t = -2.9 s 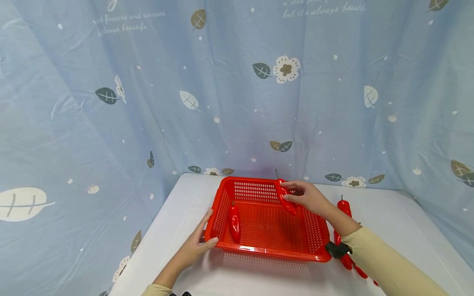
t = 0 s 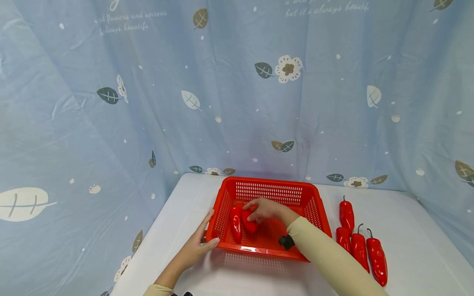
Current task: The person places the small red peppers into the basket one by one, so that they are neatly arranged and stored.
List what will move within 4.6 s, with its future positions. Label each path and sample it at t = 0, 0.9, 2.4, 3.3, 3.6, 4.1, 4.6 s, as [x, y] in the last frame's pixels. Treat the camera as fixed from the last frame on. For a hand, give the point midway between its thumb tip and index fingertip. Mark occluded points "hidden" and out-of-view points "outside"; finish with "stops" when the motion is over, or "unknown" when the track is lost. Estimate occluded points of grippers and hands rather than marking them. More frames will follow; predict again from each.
right hand: [244, 218] [245, 220] [266, 202] [279, 198] [283, 198] [291, 198] [301, 198]

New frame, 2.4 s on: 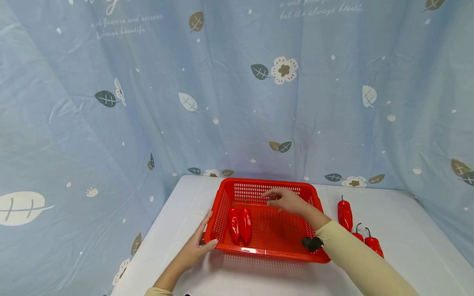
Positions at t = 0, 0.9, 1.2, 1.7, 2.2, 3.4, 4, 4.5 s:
right hand: [264, 203] [276, 198] [281, 198] [288, 198] [298, 198] [320, 203] [331, 209] [343, 217]

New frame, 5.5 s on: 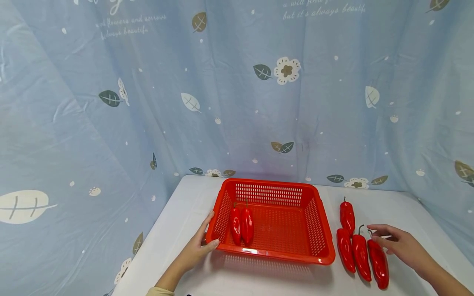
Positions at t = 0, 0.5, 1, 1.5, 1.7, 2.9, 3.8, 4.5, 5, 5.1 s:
small red pepper: [378, 263] [376, 264] [376, 257] [372, 255] [372, 255] [365, 246] [351, 244] [343, 237] [332, 231] [329, 230]
right hand: [371, 234] [376, 251] [375, 250] [376, 248] [376, 248] [369, 238] [357, 233] [351, 225] [342, 219] [340, 219]

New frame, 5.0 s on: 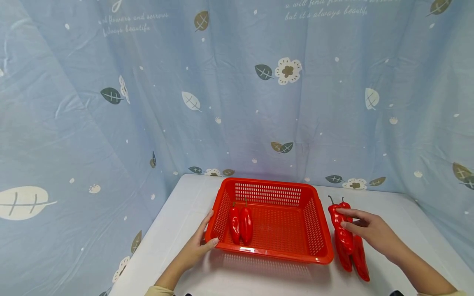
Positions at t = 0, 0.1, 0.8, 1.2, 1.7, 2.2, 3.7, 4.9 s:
small red pepper: [341, 229] [339, 228] [320, 219] [313, 215] [301, 209] [294, 206] [272, 214] [259, 227]
right hand: [341, 220] [338, 219] [317, 212] [309, 207] [297, 201] [290, 196] [265, 207] [254, 222]

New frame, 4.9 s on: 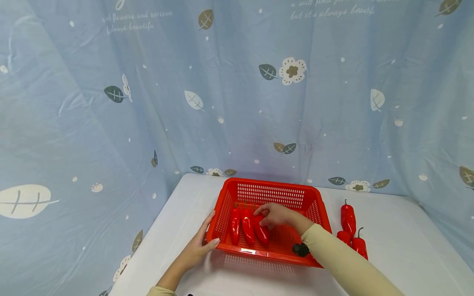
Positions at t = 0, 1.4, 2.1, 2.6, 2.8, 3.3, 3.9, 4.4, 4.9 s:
right hand: [256, 223] [267, 212] [278, 201] [286, 198] [290, 198] [299, 198] [312, 200] [322, 205] [333, 213]

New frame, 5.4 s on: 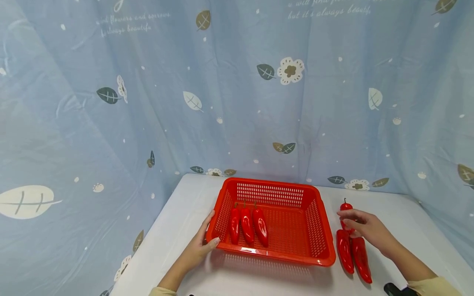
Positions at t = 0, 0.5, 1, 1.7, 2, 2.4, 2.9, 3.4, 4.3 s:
small red pepper: [361, 259] [361, 259] [361, 259] [364, 258] [372, 257] [369, 256] [368, 254] [368, 250] [358, 243]
right hand: [342, 220] [350, 227] [359, 240] [359, 250] [367, 249] [365, 248] [364, 248] [363, 242] [354, 232]

